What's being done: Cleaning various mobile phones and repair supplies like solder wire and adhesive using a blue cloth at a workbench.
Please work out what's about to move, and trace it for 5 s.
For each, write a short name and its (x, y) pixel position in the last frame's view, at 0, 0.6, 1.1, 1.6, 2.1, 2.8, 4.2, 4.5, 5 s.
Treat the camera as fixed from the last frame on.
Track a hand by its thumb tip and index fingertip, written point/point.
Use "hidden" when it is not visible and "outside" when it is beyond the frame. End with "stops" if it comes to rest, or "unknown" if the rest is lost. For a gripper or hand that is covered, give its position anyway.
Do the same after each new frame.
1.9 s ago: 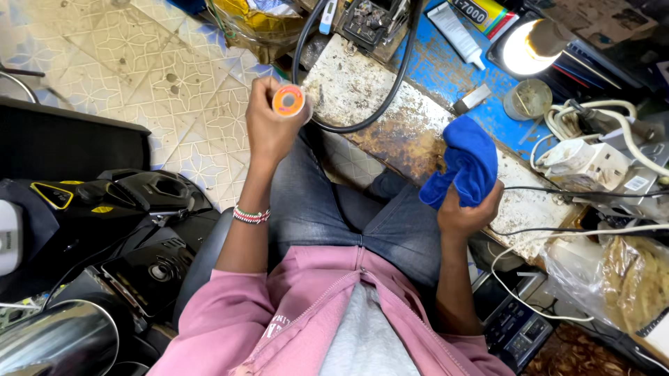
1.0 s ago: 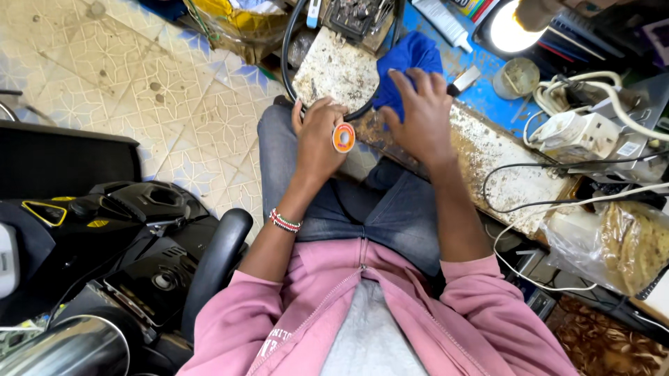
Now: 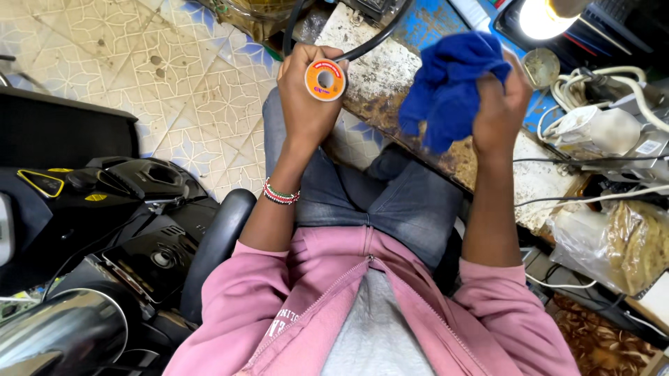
blue cloth: (452, 86) (379, 135) (394, 64) (414, 62) (348, 79) (330, 87) (333, 71) (338, 148) (338, 86)
orange solder wire spool: (325, 79) (308, 65) (302, 57) (300, 58) (292, 47) (292, 43) (286, 50) (290, 51) (294, 60)
thick black looped hose: (350, 54) (336, 40) (330, 30) (330, 29) (323, 10) (324, 0) outside (322, 7) (318, 25)
left hand: (344, 61)/(325, 73) (331, 45)/(309, 58) (326, 42)/(305, 53) (325, 40)/(306, 49) (317, 23)/(298, 37) (319, 22)/(300, 36) (316, 27)/(298, 38) (317, 32)/(298, 41) (317, 46)/(302, 54)
right hand: (483, 69)/(481, 53) (387, 131)/(372, 109) (386, 60)/(400, 32) (408, 54)/(426, 26) (329, 93)/(331, 66) (327, 111)/(321, 72) (322, 86)/(331, 47) (327, 143)/(319, 133) (336, 120)/(331, 90)

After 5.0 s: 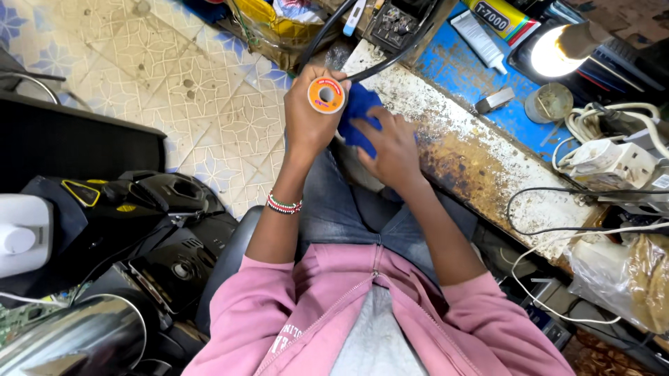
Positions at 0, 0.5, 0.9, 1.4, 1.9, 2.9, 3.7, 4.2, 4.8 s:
blue cloth: (362, 117) (448, 148) (434, 125) (440, 128) (436, 137) (433, 146) (407, 161) (482, 172) (484, 172)
orange solder wire spool: (325, 95) (342, 103) (365, 70) (370, 71) stops
thick black looped hose: (358, 76) (376, 110) (365, 114) stops
white B-7000 glue tube: (478, 40) (478, 40) (478, 40) (478, 40) (492, 40) hidden (384, 117) (449, 99) (424, 134)
yellow T-7000 glue tube: (498, 17) (498, 17) (498, 17) (498, 17) (498, 17) (498, 17) (498, 17) (498, 17) (501, 35)
left hand: (346, 84)/(332, 90) (364, 101)/(349, 96) (381, 83)/(357, 61) (474, 73)/(487, 34) (474, 60)/(487, 40) (416, 136)/(424, 114) (387, 113)/(397, 114) (447, 120)/(447, 89) (485, 18)/(493, 14)
right hand: (358, 148)/(355, 121) (449, 133)/(461, 114) (426, 134)/(442, 113) (431, 134)/(446, 111) (431, 133)/(445, 112) (421, 150)/(454, 112) (395, 202)/(401, 174) (497, 168)/(506, 169) (509, 162)/(513, 155)

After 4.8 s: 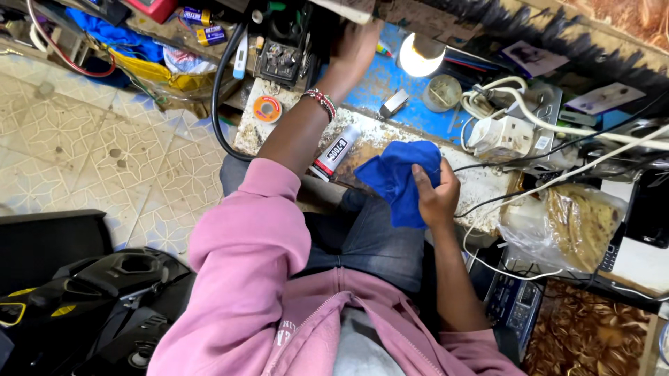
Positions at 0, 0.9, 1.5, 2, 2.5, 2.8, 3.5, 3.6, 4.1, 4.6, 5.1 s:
blue cloth: (400, 178) (385, 195) (381, 173) (369, 225) (293, 222) (362, 226) (385, 177) (367, 159) (336, 79) (331, 99) (346, 192)
white B-7000 glue tube: (334, 153) (334, 153) (334, 153) (334, 153) (334, 153) (334, 153) (309, 206) (303, 224) (300, 217) stops
yellow T-7000 glue tube: (380, 48) (351, 179) (351, 215) (317, 207) (271, 201) (277, 187) (282, 231) (277, 245) (284, 239) stops
left hand: (368, 32)/(374, 27) (313, 169)/(350, 141) (332, 182)/(358, 178) (286, 164)/(301, 154) (253, 169)/(272, 168) (289, 150)/(264, 132) (309, 217)/(306, 196) (300, 231)/(303, 219) (295, 216)/(309, 211) (297, 212)/(311, 209) (298, 208)/(303, 214)
right hand: (417, 163)/(420, 155) (396, 204)/(397, 174) (373, 177)/(388, 139) (358, 236)/(368, 197) (298, 243)/(296, 217) (354, 244)/(357, 215) (395, 166)/(394, 165) (386, 137)/(381, 137) (335, 48)/(340, 18) (336, 109)/(325, 93) (358, 184)/(334, 182)

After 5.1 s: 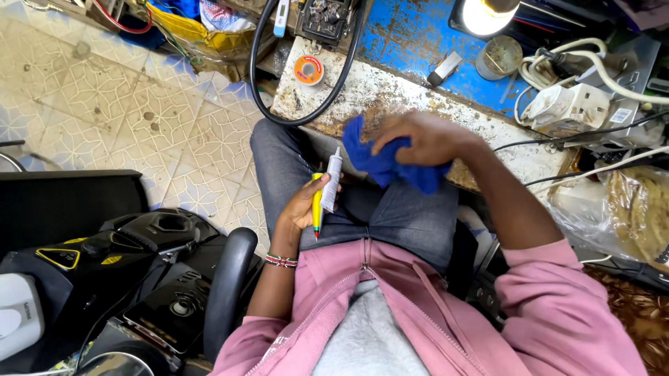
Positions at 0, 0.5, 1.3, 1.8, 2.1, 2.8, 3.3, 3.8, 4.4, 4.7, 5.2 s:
blue cloth: (389, 159) (383, 41) (384, 99) (375, 114) (375, 114) (362, 99) (385, 107) (401, 106) (454, 133) stops
white B-7000 glue tube: (331, 181) (330, 180) (334, 180) (329, 181) (326, 182) (324, 177) (321, 176) (373, 150) (416, 46) (428, 22) (431, 26)
yellow T-7000 glue tube: (317, 204) (316, 205) (318, 204) (315, 205) (314, 205) (314, 201) (313, 203) (342, 176) (393, 63) (357, 83) (365, 77)
small silver and black block: (444, 69) (444, 69) (444, 69) (423, 63) (440, 60) stops
left hand: (330, 175)/(335, 182) (327, 175)/(335, 180) (327, 177)/(340, 176) (326, 176)/(338, 176) (325, 176)/(338, 176) (329, 173)/(334, 179) (326, 176)/(331, 181) (360, 156)/(358, 141) (399, 76)/(386, 47) (409, 79)/(422, 41) (415, 106)/(426, 71)
right hand: (399, 151)/(373, 148) (367, 72)/(378, 33) (371, 125)/(389, 78) (417, 57)/(422, 54) (387, 57)/(386, 57) (369, 102)/(364, 84) (386, 136)/(387, 117) (399, 141)/(397, 109) (447, 166)/(459, 147) (446, 165)/(459, 146) (445, 161)/(456, 143)

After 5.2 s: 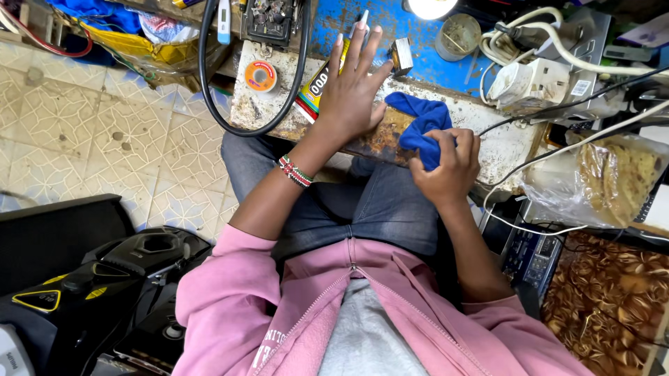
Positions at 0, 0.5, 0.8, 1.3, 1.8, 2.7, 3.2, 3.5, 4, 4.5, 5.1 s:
blue cloth: (423, 123) (422, 124) (423, 125) (421, 125) (422, 126) (423, 127) (477, 132) (387, 80) (394, 147) (370, 130) (381, 147)
white B-7000 glue tube: (360, 29) (360, 29) (360, 29) (360, 29) (360, 29) (360, 29) (360, 29) (360, 29) (360, 29) (360, 29) (379, 67)
yellow T-7000 glue tube: (321, 81) (321, 81) (321, 81) (321, 81) (321, 81) (321, 81) (321, 81) (321, 81) (321, 81) (321, 81) (367, 53)
left hand: (384, 101)/(390, 64) (378, 104)/(392, 67) (374, 102)/(378, 91) (373, 100)/(389, 70) (374, 100)/(388, 78) (404, 85)/(374, 96) (324, 162)/(338, 152) (321, 167)/(336, 157) (348, 174)/(357, 168) (348, 173)/(345, 158) (384, 98)/(362, 51)
right hand: (420, 155)/(429, 137) (420, 154)/(429, 137) (421, 156)/(429, 138) (421, 155)/(428, 137) (420, 154)/(428, 138) (421, 155)/(429, 138) (494, 146)/(517, 125) (378, 110)/(379, 78) (392, 176)/(385, 153) (397, 146)/(401, 121) (389, 166)/(391, 148)

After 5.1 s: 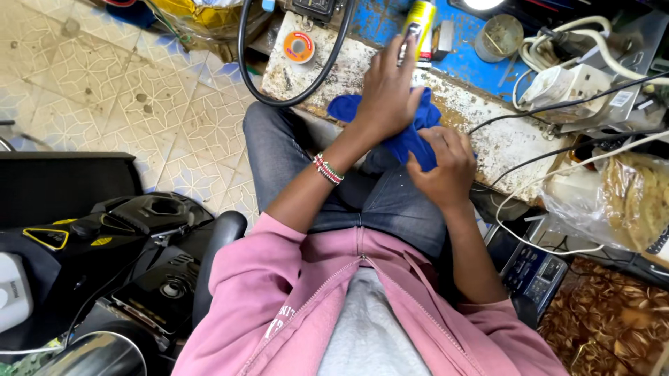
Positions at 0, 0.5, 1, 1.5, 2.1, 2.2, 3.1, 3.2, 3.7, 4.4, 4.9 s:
blue cloth: (410, 131) (419, 112) (363, 62) (377, 64) (370, 44) (370, 43) (383, 14) (383, 14) (380, 39) (379, 63) (376, 51)
thick black looped hose: (284, 103) (270, 99) (273, 103) stops
white B-7000 glue tube: (426, 44) (425, 17) stops
yellow T-7000 glue tube: (416, 29) (393, 6) stops
left hand: (419, 86)/(406, 34) (325, 103)/(309, 81) (332, 95)/(331, 79) (339, 87)/(333, 64) (349, 70)/(348, 63) (351, 70)/(349, 41) (349, 64)/(346, 42) (350, 65)/(346, 43) (362, 52)/(342, 18) (358, 52)/(362, 28) (357, 57)/(361, 28)
right hand: (414, 152)/(419, 134) (453, 108)/(444, 91) (329, 69)/(339, 46) (388, 35)/(401, 42) (347, 40)/(368, 7) (354, 21)/outside (369, 6)/outside (368, 13)/outside (374, 21)/outside outside outside

